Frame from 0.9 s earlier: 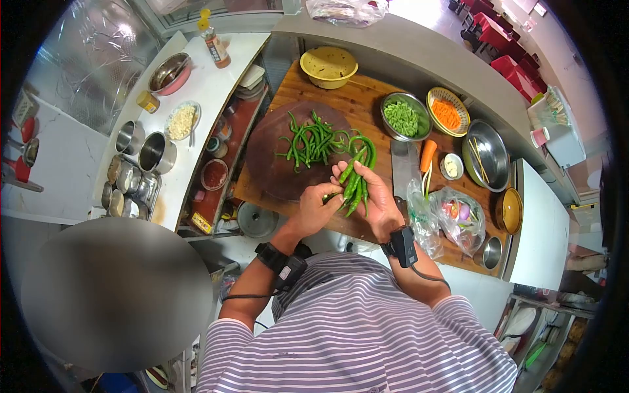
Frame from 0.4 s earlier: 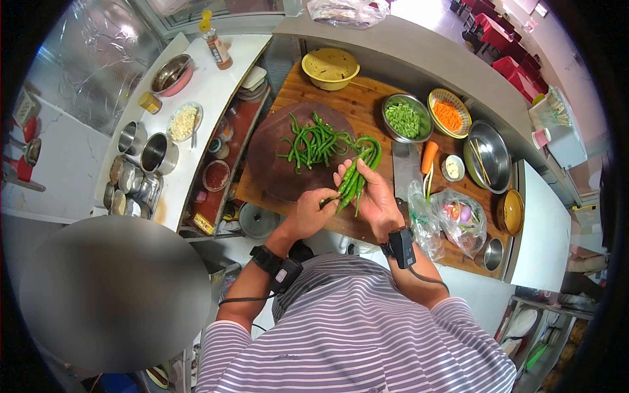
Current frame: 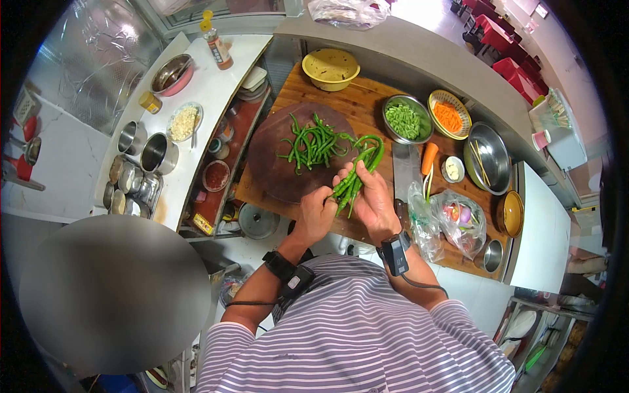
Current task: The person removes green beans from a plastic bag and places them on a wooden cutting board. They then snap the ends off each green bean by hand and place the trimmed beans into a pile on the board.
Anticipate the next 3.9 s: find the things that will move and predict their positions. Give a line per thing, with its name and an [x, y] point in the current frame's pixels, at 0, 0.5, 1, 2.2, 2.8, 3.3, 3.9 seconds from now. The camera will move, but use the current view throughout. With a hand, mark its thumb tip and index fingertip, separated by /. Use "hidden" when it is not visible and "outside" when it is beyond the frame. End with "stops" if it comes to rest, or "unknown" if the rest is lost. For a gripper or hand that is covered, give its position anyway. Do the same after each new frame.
bunch of long green peppers: [356, 175] [360, 170] [365, 164] [367, 170] [367, 175] [370, 167] [369, 163]
left hand: [331, 199]/[332, 200] [316, 198]/[322, 198] [338, 194]/[344, 201] [336, 205]/[341, 209] [346, 207]/[351, 208] [337, 192]/[338, 201] [341, 212]/[346, 217]
right hand: [362, 162]/[353, 163] [377, 151]/[367, 152] [378, 155]/[364, 149] [371, 162]/[361, 159] [378, 154]/[367, 156] [381, 152]/[370, 154] [364, 161]/[359, 162]

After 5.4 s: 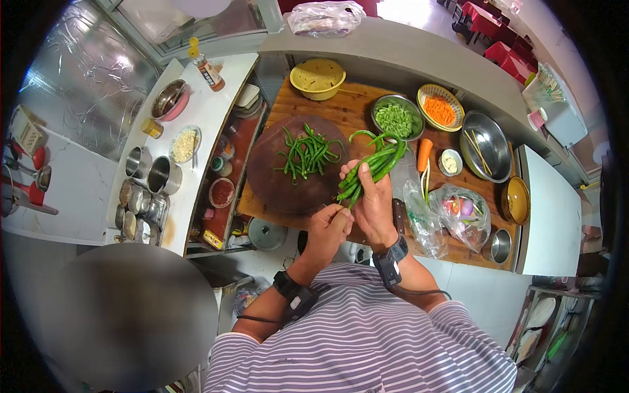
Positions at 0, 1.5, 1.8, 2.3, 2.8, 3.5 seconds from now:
bunch of long green peppers: [371, 169] [382, 177] [395, 184] [350, 213] [237, 271] [287, 243]
green pepper stems: hidden [349, 226] [310, 253] [271, 311] hidden hidden
left hand: [347, 212]/[351, 219] [348, 232]/[345, 235] [310, 233]/[312, 248] [259, 305]/[266, 305] [229, 336]/[242, 335] [248, 276]/[256, 266]
right hand: [366, 163]/[356, 163] [393, 170]/[379, 166] [406, 200]/[387, 194] [357, 231]/[349, 220] [240, 284]/[243, 275] [284, 268]/[283, 250]

